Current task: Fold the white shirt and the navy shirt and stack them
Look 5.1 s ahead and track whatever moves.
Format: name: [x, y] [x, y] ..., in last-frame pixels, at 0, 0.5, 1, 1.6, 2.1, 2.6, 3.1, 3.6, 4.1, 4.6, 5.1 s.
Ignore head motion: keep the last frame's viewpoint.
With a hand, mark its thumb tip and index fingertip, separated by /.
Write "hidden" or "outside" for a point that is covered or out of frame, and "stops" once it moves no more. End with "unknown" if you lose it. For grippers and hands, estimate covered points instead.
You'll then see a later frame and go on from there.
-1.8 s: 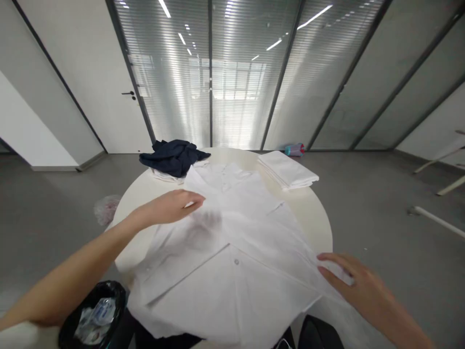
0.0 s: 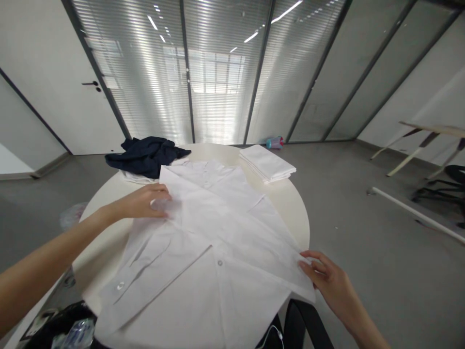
white button-up shirt: [209, 252] [211, 249] [210, 238] [213, 229] [214, 226] [214, 230] [213, 230] [213, 229] [214, 231] [213, 233] [217, 251]
left hand: [168, 213]/[172, 201] [156, 180]/[156, 181] [190, 169]/[184, 168] [197, 160]/[194, 157] [197, 163]/[194, 160] [195, 168]/[204, 162] [185, 161]/[187, 158] [205, 166]/[210, 162] unknown
right hand: [298, 260]/[298, 259] [282, 214]/[282, 213] [225, 176]/[227, 170] [224, 162]/[223, 160] [223, 160]/[221, 159] [229, 168]/[225, 167] [230, 169]/[225, 170] [219, 164]/[216, 162] [218, 164]/[218, 160] [228, 169]/[229, 165] [244, 168]/[241, 168]

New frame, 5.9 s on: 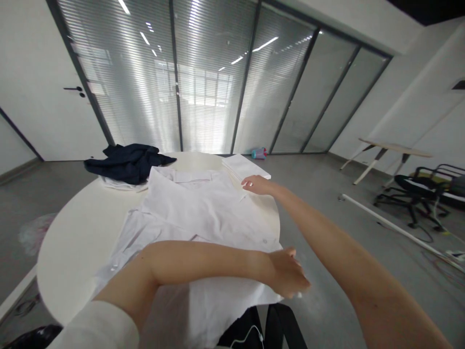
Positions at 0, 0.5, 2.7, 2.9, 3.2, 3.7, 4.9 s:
white button-up shirt: [203, 238] [192, 241] [186, 256] [185, 257] [173, 253] [178, 249] [196, 237]
left hand: [292, 291]/[291, 287] [277, 305]/[282, 303] unknown
right hand: [245, 187]/[242, 187] [230, 184]/[236, 185] [202, 172]/[204, 172] [202, 175]/[203, 174] [202, 171]/[202, 169] unknown

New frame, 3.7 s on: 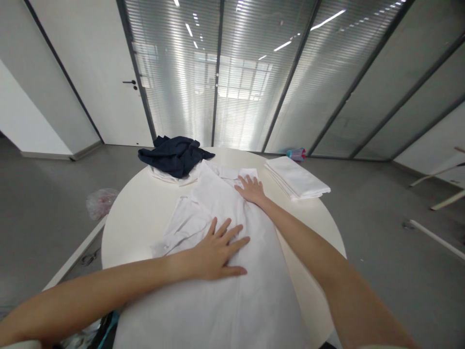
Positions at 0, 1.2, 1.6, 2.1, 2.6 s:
white button-up shirt: [222, 260] [232, 244] [232, 241] [228, 227] [225, 229]
left hand: [245, 275]/[250, 239] [255, 208]/[250, 189] [217, 183]/[217, 180] [192, 189]/[188, 191] [190, 192]/[189, 184]

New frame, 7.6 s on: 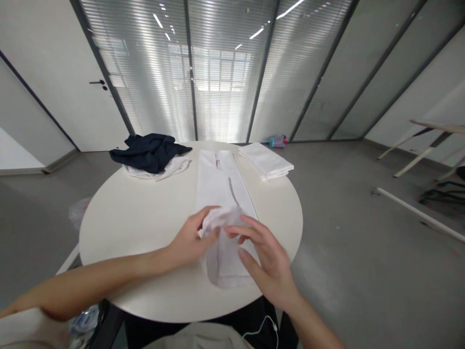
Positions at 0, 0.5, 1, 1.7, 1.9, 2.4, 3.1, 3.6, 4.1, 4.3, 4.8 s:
white button-up shirt: [225, 208] [229, 210] [227, 213] stops
left hand: [220, 228]/[223, 216] [205, 207]/[205, 215] [208, 217]/[211, 228] [235, 252]/[234, 253] [231, 225]/[235, 229] [232, 193]/[231, 180] [234, 192]/[235, 178] [234, 193]/[234, 182] [234, 191]/[235, 181] [236, 193]/[237, 183] [252, 246]/[261, 223]
right hand: [242, 244]/[238, 220] [208, 228]/[207, 208] [217, 217]/[212, 215] [248, 229]/[234, 214] [253, 261]/[233, 250] [248, 271]/[239, 274] [251, 271]/[243, 270] [209, 276]/[208, 263] [186, 324]/[179, 264] [194, 316]/[176, 294] [266, 285]/[257, 247]

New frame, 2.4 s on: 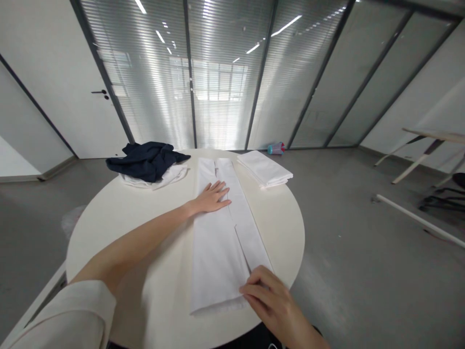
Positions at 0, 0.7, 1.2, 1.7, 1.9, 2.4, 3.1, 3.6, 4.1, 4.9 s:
white button-up shirt: [225, 230] [225, 231] [227, 230] [227, 229] [227, 231] [225, 228] [227, 235] [224, 251] [224, 253] [224, 213]
left hand: [231, 202]/[230, 189] [233, 201]/[234, 187] [233, 202]/[233, 191] [233, 201]/[234, 190] [235, 203]/[236, 192] [253, 262]/[262, 236] [215, 330]/[249, 301] [168, 337]/[207, 299] [182, 283]/[212, 273] [202, 234]/[194, 209]
right hand: [248, 291]/[239, 294] [252, 291]/[243, 291] [206, 299]/[204, 283] outside/[174, 284] [189, 346]/[169, 320] [268, 307]/[258, 264] [290, 296]/[265, 282] [280, 310]/[257, 298] [270, 278]/[252, 271] [258, 237]/[259, 223]

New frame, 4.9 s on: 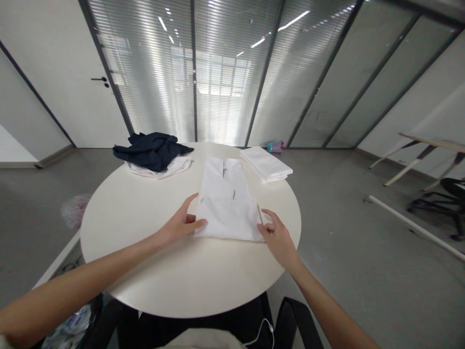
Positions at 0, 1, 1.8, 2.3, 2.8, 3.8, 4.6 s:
white button-up shirt: [228, 202] [228, 205] [226, 204] [219, 208] [221, 211] stops
left hand: [208, 219]/[199, 198] [207, 222]/[207, 225] [219, 225]/[219, 205] [215, 174]/[214, 166] [206, 164]/[205, 162] [207, 182]/[207, 174] [214, 187]/[215, 178]
right hand: [259, 224]/[260, 212] [260, 222]/[256, 216] [234, 219]/[235, 201] [228, 172]/[229, 165] unknown

